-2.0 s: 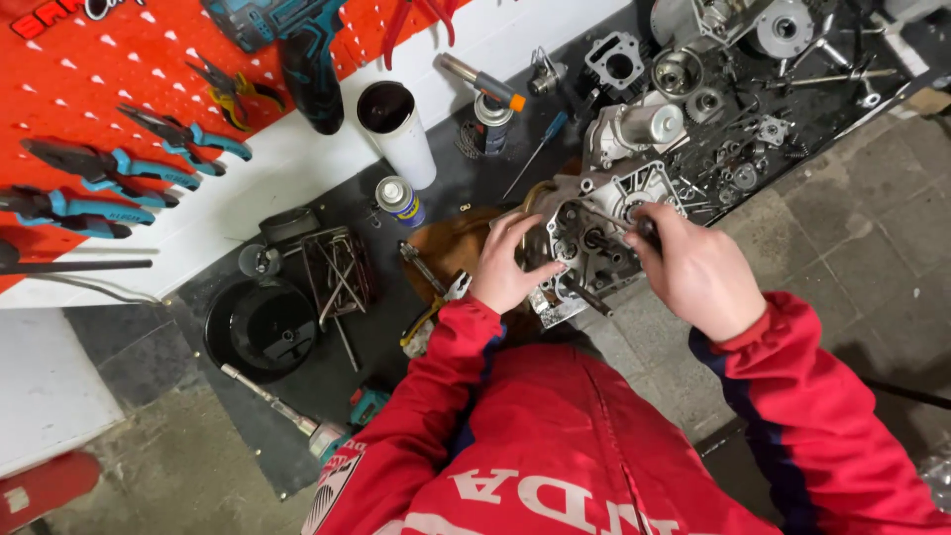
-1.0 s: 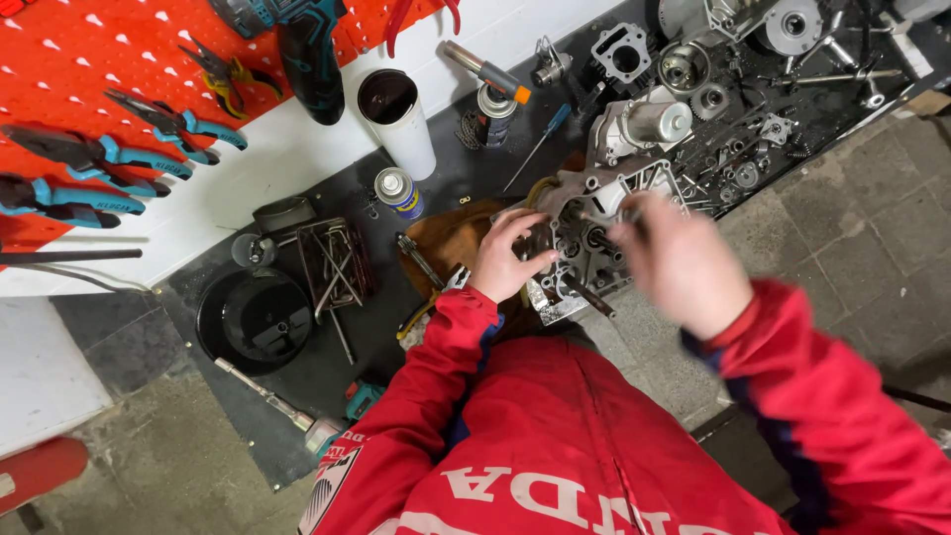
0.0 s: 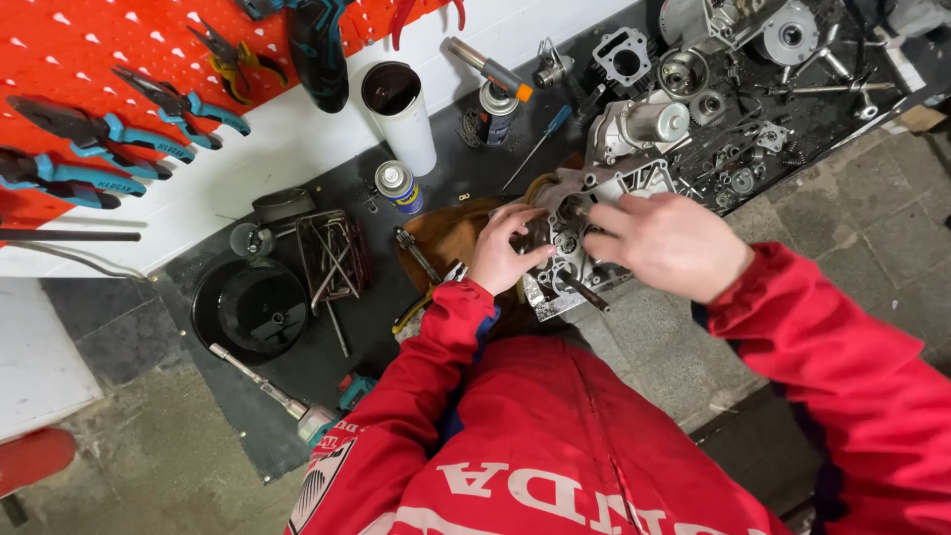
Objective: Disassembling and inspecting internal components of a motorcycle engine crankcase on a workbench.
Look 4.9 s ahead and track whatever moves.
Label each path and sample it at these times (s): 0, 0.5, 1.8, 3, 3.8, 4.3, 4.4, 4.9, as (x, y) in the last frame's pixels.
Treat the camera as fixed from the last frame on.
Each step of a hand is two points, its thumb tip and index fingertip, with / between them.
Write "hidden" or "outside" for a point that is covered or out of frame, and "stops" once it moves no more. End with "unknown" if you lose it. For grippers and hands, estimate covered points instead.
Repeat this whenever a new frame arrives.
black T-handle wrench: (585, 217) (584, 221) (665, 213) (631, 242) (631, 231) (628, 236) (625, 237) (620, 242)
left hand: (552, 249)/(541, 211) (552, 251)/(541, 212) (638, 223)/(657, 197) (658, 239)/(676, 211) (633, 207)/(677, 204) (636, 209)/(677, 199) (639, 207)/(671, 196) (632, 212)/(644, 204)
right hand: (624, 239)/(605, 235) (588, 237)/(591, 209) (602, 236)/(598, 216) (600, 238)/(598, 219) (590, 250)/(604, 228) (595, 243)/(590, 224) (602, 247)/(592, 226) (600, 242)/(594, 231)

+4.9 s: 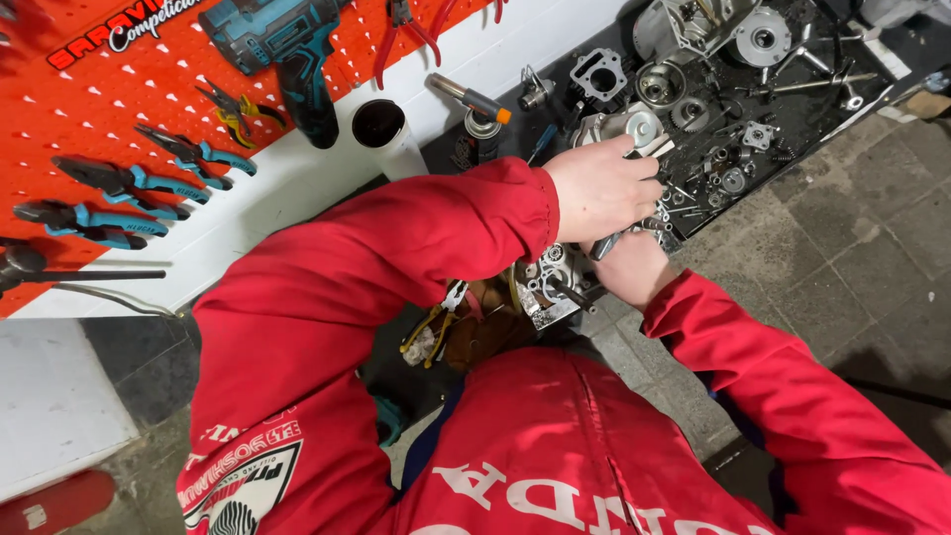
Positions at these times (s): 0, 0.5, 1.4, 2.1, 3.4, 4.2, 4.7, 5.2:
black T-handle wrench: (608, 244) (627, 218) (636, 160) (609, 267) (602, 254) (630, 235) stops
left hand: (615, 214)/(626, 206) (611, 189)/(608, 182) (613, 218)/(604, 210) (607, 238)/(609, 235) (621, 250)/(639, 220) (643, 212)/(622, 193) (632, 232)/(644, 199) (626, 249)/(639, 219)
right hand: (595, 250)/(589, 240) (590, 243)/(599, 237) (594, 242)/(586, 226) (589, 245)/(582, 237) (589, 243)/(582, 208) (584, 239)/(583, 217) (587, 241)/(578, 225) (591, 245)/(582, 230)

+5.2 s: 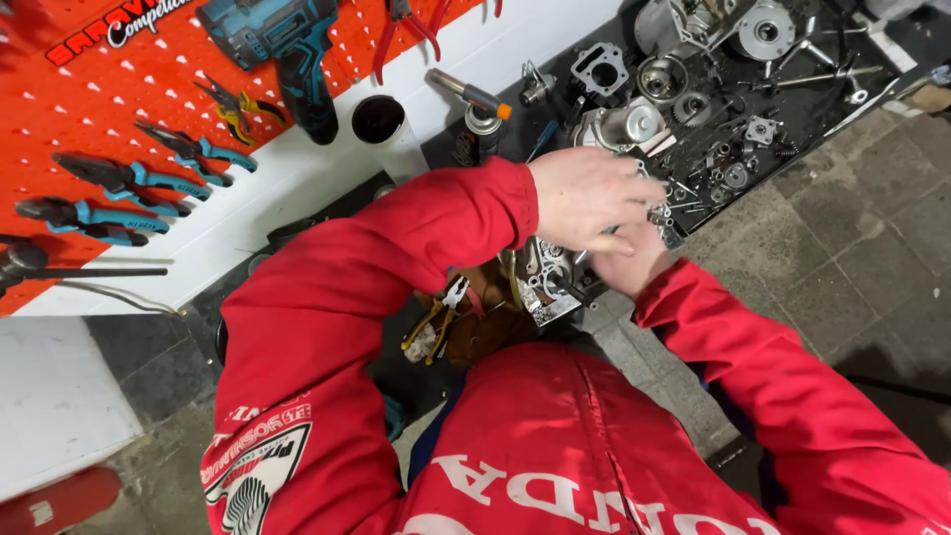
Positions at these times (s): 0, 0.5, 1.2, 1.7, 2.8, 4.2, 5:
left hand: (625, 245)/(638, 214) (606, 272)/(613, 209) (653, 186)/(612, 169) (646, 209)/(624, 165) (530, 251)/(541, 250) (533, 248)/(544, 245) (526, 240)/(541, 240)
right hand: (590, 240)/(581, 225) (592, 258)/(586, 250) (587, 245)/(589, 221) (596, 252)/(630, 229) (579, 245)/(607, 250) (579, 240)/(590, 236) (601, 276)/(621, 245)

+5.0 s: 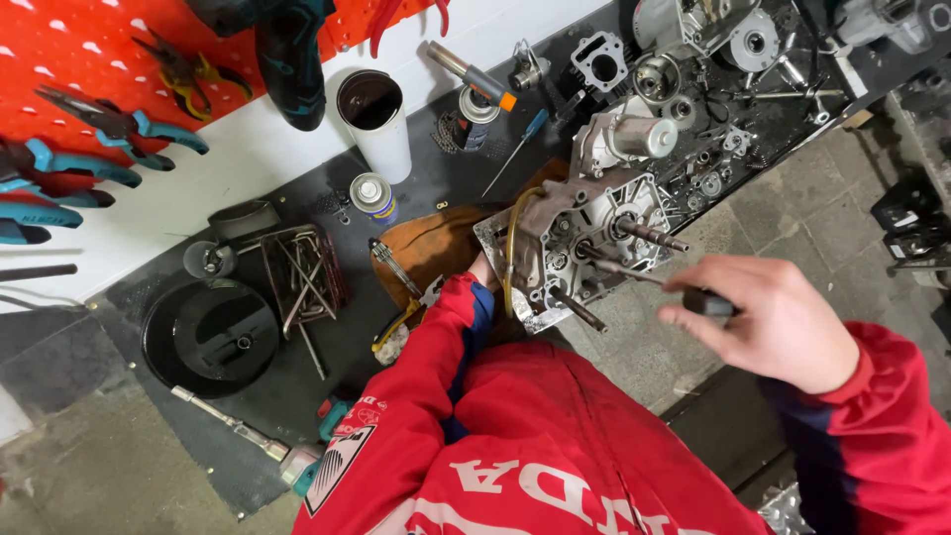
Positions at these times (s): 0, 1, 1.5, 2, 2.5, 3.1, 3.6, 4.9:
black T-handle wrench: (676, 288) (608, 263) (639, 238) hidden hidden hidden hidden hidden
left hand: (515, 236)/(530, 236) (509, 236)/(522, 241) (509, 235)/(521, 240) (513, 236)/(526, 238) (513, 235)/(526, 235) (512, 238)/(523, 237) (505, 241)/(513, 242) (541, 368)/(530, 360)
right hand: (650, 328)/(668, 292) (610, 296)/(610, 267) (652, 214)/(641, 215) (612, 286)/(632, 288) (600, 269)/(617, 258) (587, 271)/(619, 261) (616, 287)/(634, 255) (623, 329)/(619, 315)

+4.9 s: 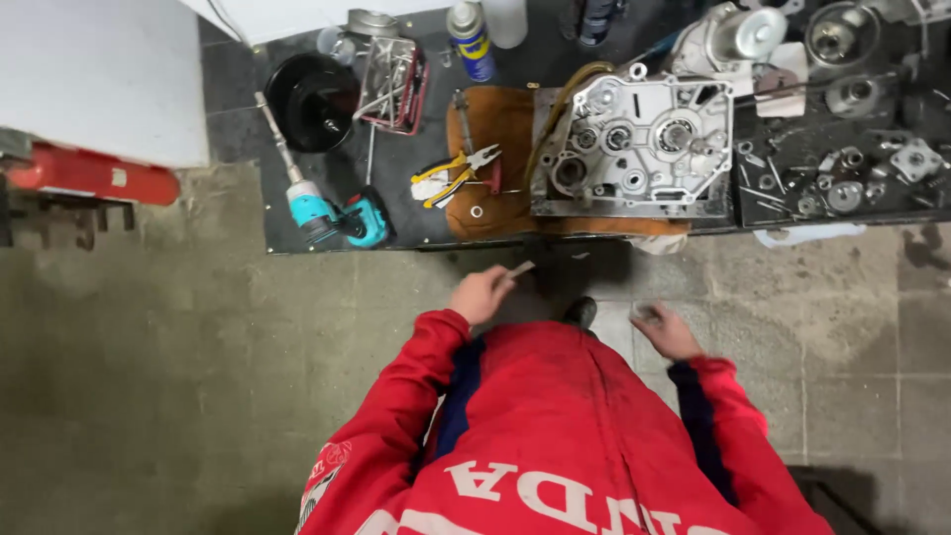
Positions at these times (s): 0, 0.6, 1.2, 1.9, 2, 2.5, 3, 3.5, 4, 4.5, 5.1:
short silver metal rod: (520, 270) (423, 153) (450, 131) stops
long gear shift shaft with lever arm: outside outside outside outside outside outside outside outside outside outside (866, 115)
left hand: (511, 283)/(508, 275) (421, 169)/(415, 165) (486, 226)/(472, 209) (571, 317)/(556, 311) (577, 310)/(560, 304) (587, 301)/(570, 296) (588, 299)/(575, 291) (581, 303)/(566, 296) (617, 268)/(600, 258) (639, 252)/(627, 242) (657, 248)/(651, 232)
right hand: (633, 319)/(639, 310) (654, 363)/(654, 362) (716, 316)/(716, 327) outside outside outside outside outside outside outside (803, 166)/(831, 144)

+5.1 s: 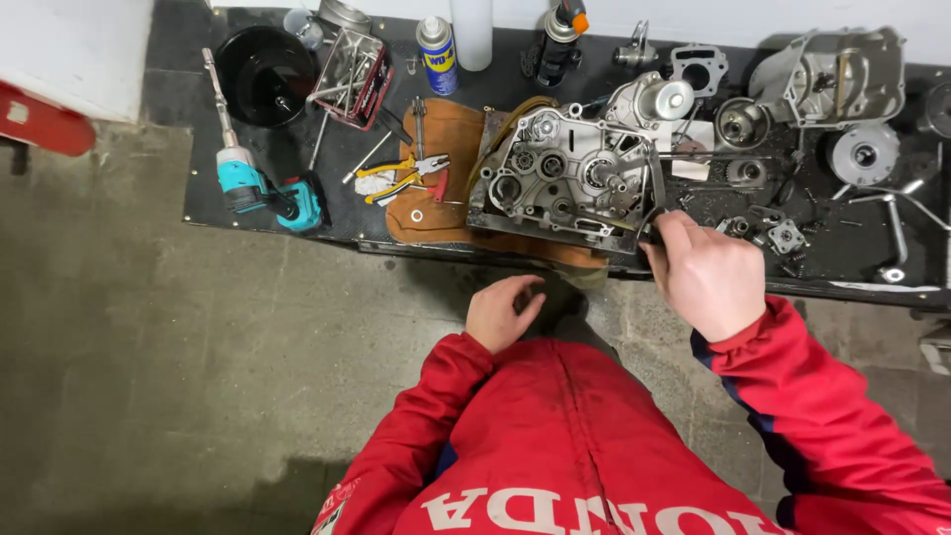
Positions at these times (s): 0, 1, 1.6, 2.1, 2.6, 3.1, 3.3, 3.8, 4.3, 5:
long gear shift shaft with lever arm: (648, 208) (553, 231) (600, 209) (612, 190) (611, 194) (605, 198) (615, 195) (611, 195) (618, 175) (586, 195)
left hand: (541, 298)/(539, 282) (557, 234)/(557, 212) (563, 211)/(564, 203) (566, 215)/(568, 206) (569, 211)/(571, 204) (560, 207)/(563, 200) (574, 204)/(575, 195) (571, 208)/(570, 198) (577, 212)/(565, 207) (560, 230)/(546, 223)
right hand: (645, 244)/(665, 229) (556, 258)/(581, 231) (588, 258)/(600, 233) (599, 260)/(617, 243) (599, 259)/(603, 241) (597, 251)/(602, 233) (600, 251)/(609, 236) (600, 247)/(605, 233) (601, 244)/(603, 222) (610, 248)/(590, 240)

